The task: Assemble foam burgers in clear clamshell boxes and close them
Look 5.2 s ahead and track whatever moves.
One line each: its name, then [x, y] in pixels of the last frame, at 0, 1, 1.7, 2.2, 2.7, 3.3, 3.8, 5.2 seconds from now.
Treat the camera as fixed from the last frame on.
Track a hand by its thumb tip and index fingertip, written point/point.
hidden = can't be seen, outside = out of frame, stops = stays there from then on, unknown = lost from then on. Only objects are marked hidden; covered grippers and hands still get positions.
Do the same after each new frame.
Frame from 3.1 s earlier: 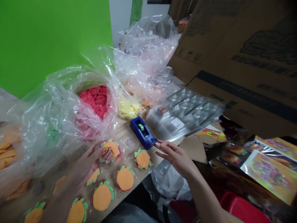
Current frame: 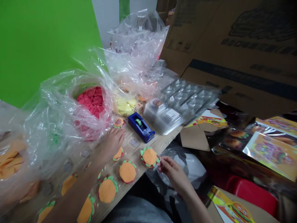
foam burger with green lettuce: [149, 157] [125, 165] [120, 180] [115, 188] [117, 193] outside outside outside
clear labelled clamshell box: [150, 159] [125, 169] [121, 181] [116, 189] [117, 195] outside outside outside
left hand: [125, 136]/[127, 135] [134, 185]/[126, 161] [114, 202]/[119, 180] [116, 215]/[96, 173] [108, 210]/[102, 180] outside outside/[116, 221] outside
right hand: [159, 157]/[159, 161] [137, 169]/[144, 169] [138, 180]/[140, 181] [127, 187]/[138, 183] [134, 187]/[133, 185] outside outside outside

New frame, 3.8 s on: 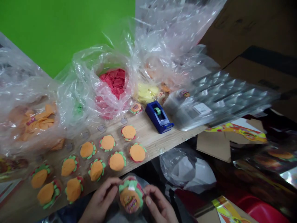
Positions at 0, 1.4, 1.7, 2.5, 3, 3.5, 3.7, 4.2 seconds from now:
foam burger with green lettuce: [131, 195] outside outside [135, 216] [138, 222] [140, 197] [137, 193] [130, 206]
clear labelled clamshell box: [131, 196] outside outside [135, 216] outside [139, 197] [136, 192] [129, 206]
left hand: [117, 186]/[122, 185] [129, 202]/[132, 206] [135, 204]/[137, 210] [126, 197]/[127, 201] [132, 206]/[135, 214] [128, 186]/[133, 183] [124, 175]/[132, 174] [118, 183]/[125, 180]
right hand: [147, 195]/[142, 195] [138, 209]/[139, 214] [143, 210]/[145, 219] [144, 200]/[141, 206] [137, 205]/[137, 215] [149, 180]/[147, 186] [147, 182]/[143, 179] [143, 190]/[136, 187]

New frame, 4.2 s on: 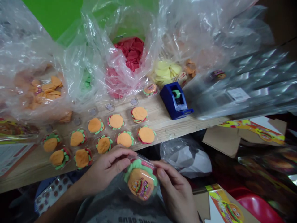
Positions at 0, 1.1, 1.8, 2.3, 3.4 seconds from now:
foam burger with green lettuce: [141, 180] [128, 191] [129, 189] [133, 202] [104, 174]
clear labelled clamshell box: [141, 180] [128, 191] [129, 189] [133, 202] [107, 177]
left hand: [130, 159]/[137, 157] [126, 176]/[122, 180] [128, 180]/[124, 180] [131, 185]/[129, 189] [108, 218]/[67, 148]
right hand: [156, 169]/[147, 165] [130, 180]/[131, 183] [129, 177]/[133, 181] [129, 182]/[135, 187] unknown

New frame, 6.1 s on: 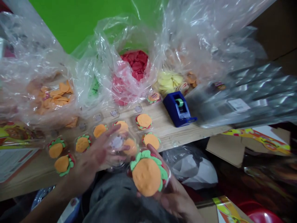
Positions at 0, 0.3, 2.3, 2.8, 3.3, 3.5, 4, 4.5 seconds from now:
foam burger with green lettuce: [148, 175] [156, 164] hidden hidden [134, 121] [132, 118] [151, 134] [152, 142]
clear labelled clamshell box: [139, 165] [146, 151] outside hidden hidden hidden hidden hidden
clear labelled clamshell box: [229, 100] [229, 100] [229, 100] [222, 98] [217, 104] [157, 115] [152, 126] [149, 133]
right hand: [161, 205]/[147, 147] [171, 194]/[153, 139] outside [227, 96]/[237, 79] [257, 93]/[221, 88] [175, 111]/[161, 106] [166, 115]/[152, 108] [164, 119]/[147, 111]

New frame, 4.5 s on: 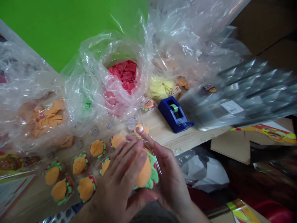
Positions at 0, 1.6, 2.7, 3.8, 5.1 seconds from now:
foam burger with green lettuce: [144, 170] [136, 176] [125, 167] [126, 179] [135, 203]
clear labelled clamshell box: [143, 155] [134, 159] [129, 168] [127, 178] [136, 203]
left hand: [156, 196]/[149, 150] [128, 212]/[123, 192] [135, 184]/[121, 170] [110, 170]/[115, 161] [128, 188]/[131, 182]
right hand: [155, 141]/[138, 129] [145, 157]/[137, 139] [135, 151]/[127, 140] [140, 169]/[134, 160] [143, 195]/[142, 200]

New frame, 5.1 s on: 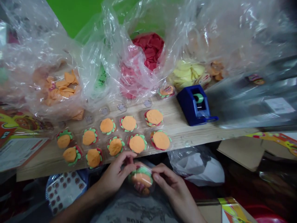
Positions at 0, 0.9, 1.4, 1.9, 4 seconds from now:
foam burger with green lettuce: [142, 178] [145, 183] [150, 191] [140, 182] [180, 103]
clear labelled clamshell box: [142, 178] [145, 183] [150, 191] [140, 182] [180, 104]
left hand: [135, 165]/[138, 160] [134, 172]/[135, 173] [143, 173]/[144, 179] [133, 166]/[136, 171] unknown
right hand: [151, 173]/[148, 177] [157, 174]/[152, 176] [152, 179]/[150, 183] [150, 178]/[148, 177] [177, 5]/outside

